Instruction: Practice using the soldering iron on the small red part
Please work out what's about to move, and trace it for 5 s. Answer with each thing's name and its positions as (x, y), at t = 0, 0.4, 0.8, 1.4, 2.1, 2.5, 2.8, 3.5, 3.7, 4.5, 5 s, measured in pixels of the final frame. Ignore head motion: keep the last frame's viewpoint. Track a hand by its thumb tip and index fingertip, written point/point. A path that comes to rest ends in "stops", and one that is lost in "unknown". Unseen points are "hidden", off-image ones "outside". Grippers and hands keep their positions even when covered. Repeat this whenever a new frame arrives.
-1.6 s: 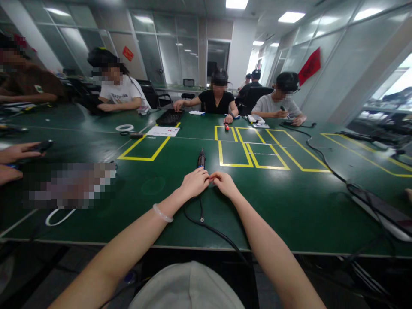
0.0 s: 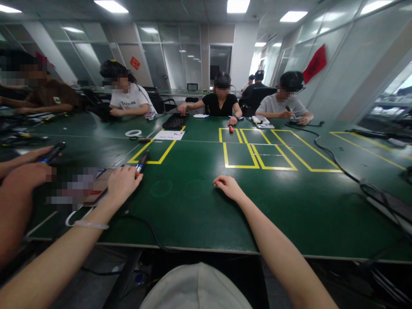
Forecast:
left hand: (144, 174)/(139, 174) (202, 167)/(205, 171) (212, 177)/(216, 176) (211, 178)/(211, 186) (210, 180)/(212, 182) (211, 181)/(211, 185) (212, 180)/(211, 184) (210, 182)/(209, 186) (208, 180)/(208, 186) (131, 188)/(124, 193) (151, 187)/(148, 189)

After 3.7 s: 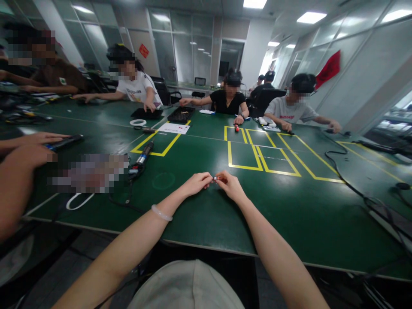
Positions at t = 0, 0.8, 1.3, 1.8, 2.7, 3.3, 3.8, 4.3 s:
black and blue corded soldering iron: (141, 160) (142, 160) (150, 160) (191, 166) (214, 168) stops
small red part: (215, 179) (216, 180) (215, 181) (216, 180) (221, 178) (219, 180) (218, 179) (224, 178)
left hand: (212, 178)/(212, 184) (134, 178)/(126, 182) (154, 179)/(150, 181) (196, 188)/(190, 189) (216, 191)/(211, 191) (216, 191)/(210, 191) (213, 183)/(210, 180) (224, 177)/(223, 178)
right hand: (217, 182)/(216, 178) (217, 183)/(216, 180) (217, 183)/(216, 180) (218, 182)/(217, 179) (220, 181)/(220, 179) (220, 180)/(221, 181) (222, 177)/(220, 180) (225, 175)/(224, 178)

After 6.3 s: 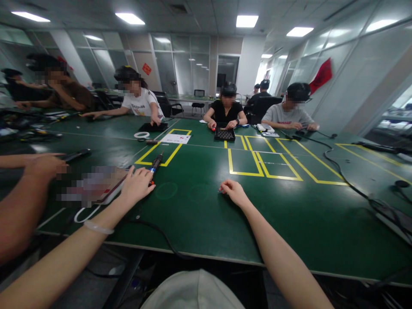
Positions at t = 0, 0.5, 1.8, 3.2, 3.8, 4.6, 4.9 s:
black and blue corded soldering iron: (153, 170) (153, 170) (153, 173) (154, 171) (153, 172) (209, 176) (216, 177)
left hand: (155, 184)/(153, 178) (159, 178)/(158, 176) (217, 192)/(218, 182) (151, 180)/(151, 176) (153, 189)/(146, 196) (214, 199)/(207, 199) (217, 188)/(213, 188)

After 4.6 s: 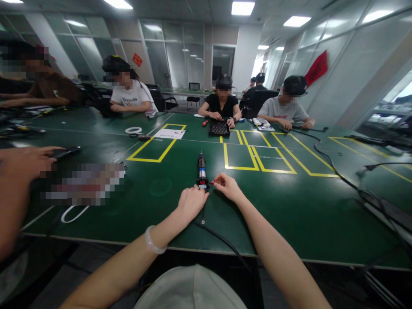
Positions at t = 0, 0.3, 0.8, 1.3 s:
left hand: (208, 194)/(201, 195) (210, 183)/(207, 183) (214, 191)/(214, 177) (214, 191)/(215, 178)

